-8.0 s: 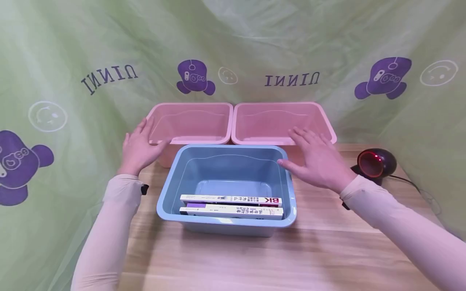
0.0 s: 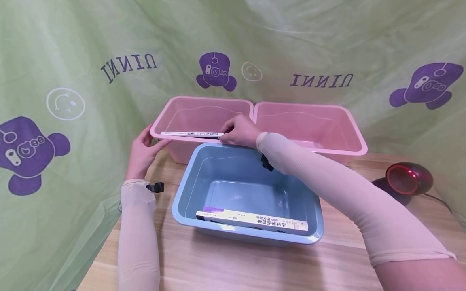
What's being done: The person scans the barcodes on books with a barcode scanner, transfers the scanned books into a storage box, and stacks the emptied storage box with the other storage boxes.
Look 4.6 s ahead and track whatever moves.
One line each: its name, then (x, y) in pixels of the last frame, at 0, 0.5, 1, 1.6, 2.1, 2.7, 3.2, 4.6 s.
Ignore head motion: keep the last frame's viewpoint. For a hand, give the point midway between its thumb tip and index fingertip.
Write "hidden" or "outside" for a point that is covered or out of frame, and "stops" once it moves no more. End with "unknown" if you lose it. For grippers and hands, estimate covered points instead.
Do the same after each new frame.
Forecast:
purple book: (251, 215) (251, 215) (251, 215) (251, 215) (251, 215) (250, 215) (250, 214) (302, 163)
right hand: (220, 137) (227, 129) (262, 141) (291, 197) (290, 215) (280, 222) (275, 221) (347, 165)

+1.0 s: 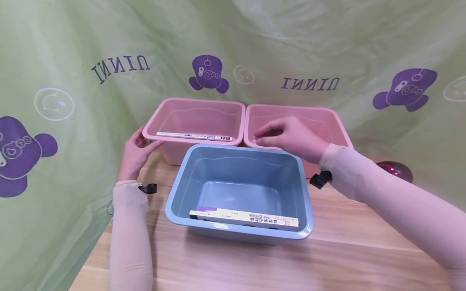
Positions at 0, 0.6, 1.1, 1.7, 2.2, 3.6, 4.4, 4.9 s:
purple book: (244, 213) (244, 213) (244, 213) (244, 214) (244, 212) (293, 161) (387, 170) (391, 205)
right hand: (255, 141) (283, 194) (282, 212) (272, 219) (268, 219) (335, 162) (437, 177) (431, 209)

